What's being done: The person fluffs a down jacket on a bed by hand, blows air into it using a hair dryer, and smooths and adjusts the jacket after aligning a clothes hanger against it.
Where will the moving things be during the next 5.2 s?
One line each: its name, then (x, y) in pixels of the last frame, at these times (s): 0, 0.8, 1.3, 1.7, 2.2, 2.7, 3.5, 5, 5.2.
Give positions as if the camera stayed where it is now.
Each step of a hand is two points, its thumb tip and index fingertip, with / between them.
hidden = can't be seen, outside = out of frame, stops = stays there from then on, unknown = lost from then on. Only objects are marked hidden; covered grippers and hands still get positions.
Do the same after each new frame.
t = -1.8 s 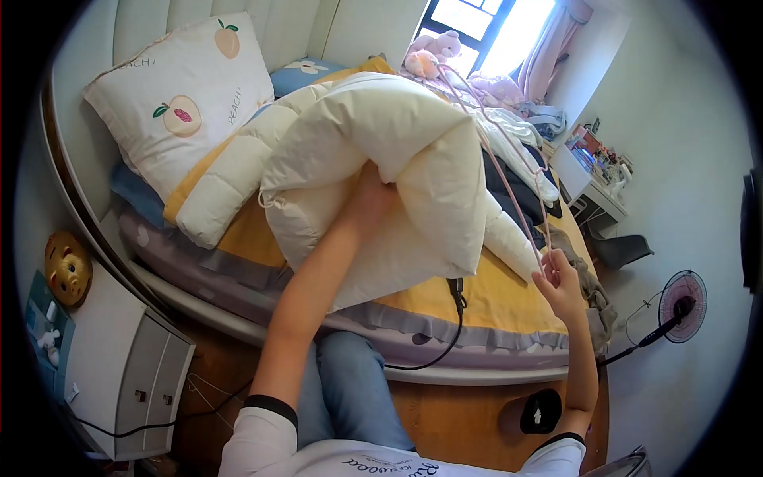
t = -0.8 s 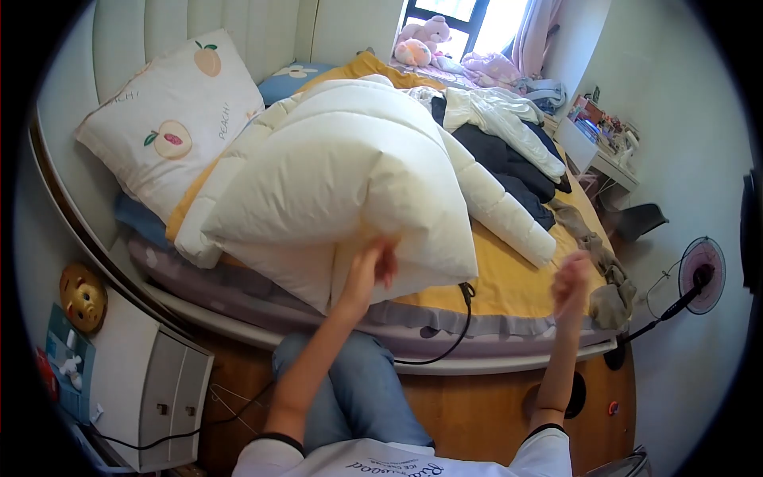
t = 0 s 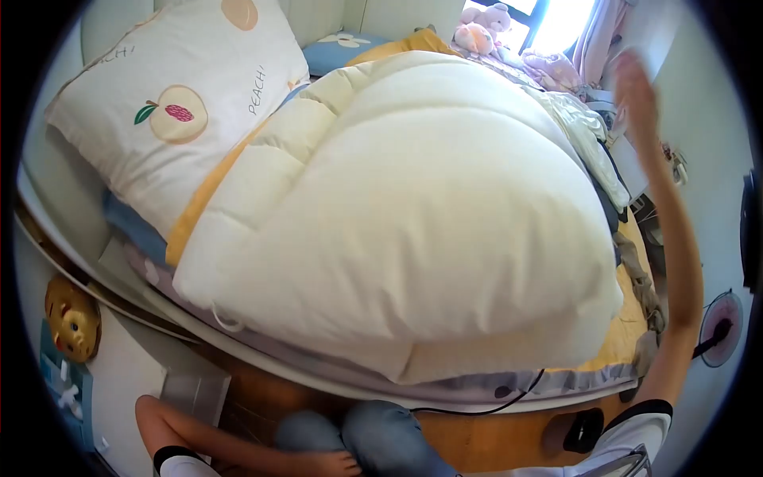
white down jacket: (405, 209) (405, 209) (405, 209) (405, 209) (412, 215) (428, 224) (407, 292) (409, 278) (395, 290)
pink clothes hanger: hidden (532, 78) (508, 122) (568, 131) (518, 116) (558, 68) (446, 139) (447, 190) (401, 272)
left hand: outside outside outside outside/(386, 476) (432, 99)/(367, 31) (468, 44)/(445, 17) (429, 176)/(421, 157) (417, 263)/(397, 224) (402, 298)/(388, 271)
right hand: (612, 97)/(600, 79) (570, 89)/(567, 85) (553, 162)/(561, 166) (577, 148)/(580, 166) (564, 151)/(572, 164) (553, 76)/(565, 84) (458, 187)/(483, 169) (479, 290)/(492, 260) (440, 327)/(450, 308)

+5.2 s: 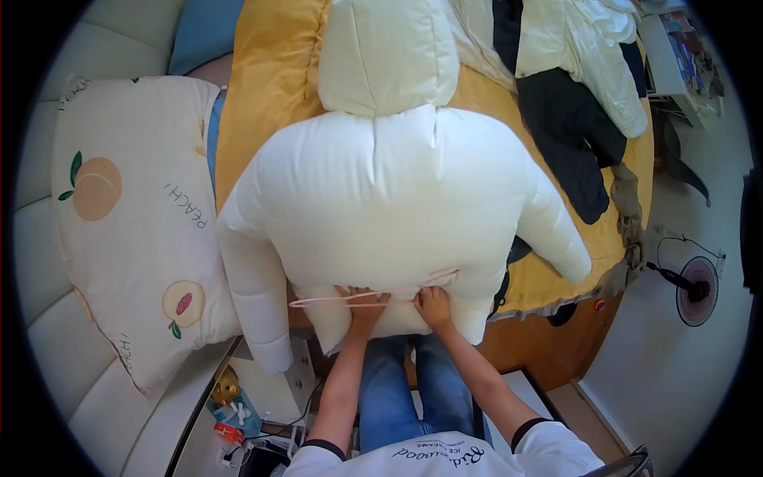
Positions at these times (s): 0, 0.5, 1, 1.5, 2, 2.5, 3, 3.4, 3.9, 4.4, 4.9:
white down jacket: (391, 209) (396, 217) (396, 222) (395, 224) (390, 224) (388, 219) (399, 220) (411, 235) (410, 214) (414, 217) (407, 221)
pink clothes hanger: (381, 292) (394, 290) (604, 212) (579, 205) stops
left hand: (388, 293)/(374, 273) (386, 319)/(370, 294) (347, 357)/(352, 354) (408, 326)/(414, 318) (427, 339)/(432, 328) (384, 348)/(394, 330) (389, 340)/(393, 323) (365, 357)/(373, 338) (366, 350)/(377, 332) (390, 367)/(391, 347) (337, 355)/(343, 333)
right hand: (417, 299)/(424, 284) (437, 326)/(444, 309) (554, 289)/(578, 282) (460, 330)/(468, 313) (476, 334)/(479, 327) (499, 343)/(502, 334) (445, 342)/(436, 338) (382, 387)/(369, 383) (403, 369)/(386, 368) (400, 369)/(392, 370) (388, 407)/(370, 402)

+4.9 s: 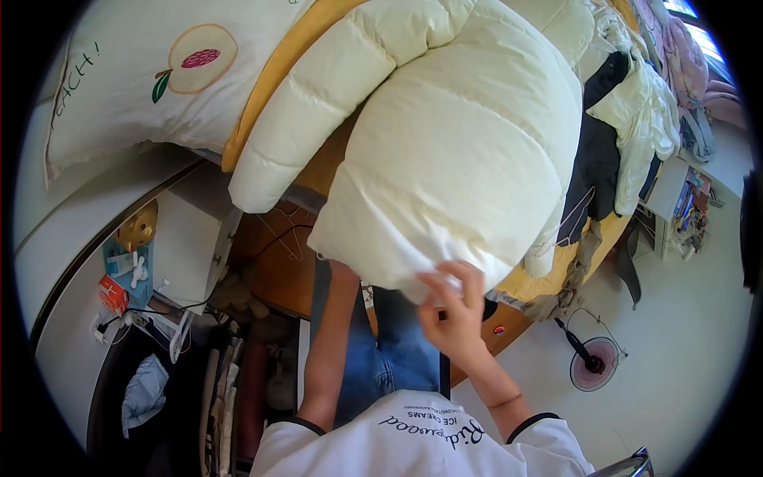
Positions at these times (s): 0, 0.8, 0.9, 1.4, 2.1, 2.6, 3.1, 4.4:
white down jacket: (453, 143) (438, 135) (436, 132) (449, 132) stops
left hand: (338, 223)/(358, 202) (364, 230)/(364, 211) (378, 229)/(372, 213) (353, 208)/(369, 192) (358, 216)/(368, 197) (353, 196)/(359, 178) (356, 202)/(359, 182) (371, 231)/(383, 214)
right hand: (435, 292)/(427, 275) (409, 258)/(396, 237) (366, 242)/(350, 221) (366, 200)/(357, 189) (373, 207)/(362, 191) (350, 175)/(343, 171) (359, 180)/(348, 174) (408, 251)/(393, 234)

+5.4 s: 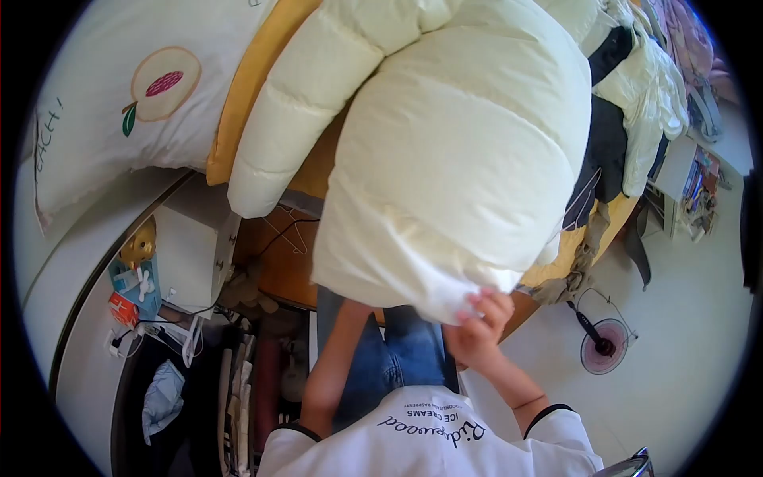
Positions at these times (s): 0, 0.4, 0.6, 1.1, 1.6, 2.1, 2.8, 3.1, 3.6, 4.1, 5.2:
white down jacket: (453, 143) (458, 158) (459, 154) (449, 164) (446, 167) (453, 168) (460, 180) (462, 173) (456, 173) (463, 176) hidden
left hand: (356, 254)/(378, 233) (425, 291)/(423, 264) (419, 280)/(411, 256) (383, 282)/(395, 264) unknown
right hand: (442, 313)/(450, 305) (447, 277)/(443, 261) (464, 281)/(462, 269) (449, 299)/(445, 290) (440, 324)/(447, 312) (457, 317)/(463, 308) (469, 300)/(474, 295) (457, 331)/(469, 323) (451, 289)/(456, 278) (462, 309)/(472, 296) (464, 304)/(483, 292)

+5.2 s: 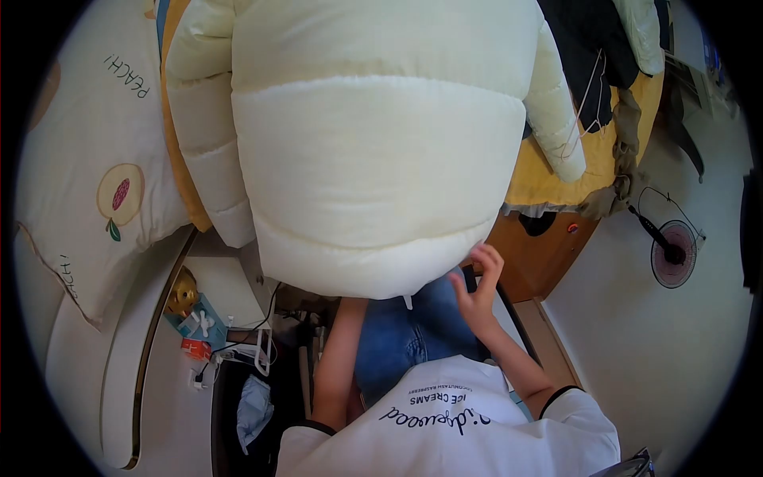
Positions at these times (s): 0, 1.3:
right hand: (458, 267)/(477, 248) (456, 272)/(456, 259)

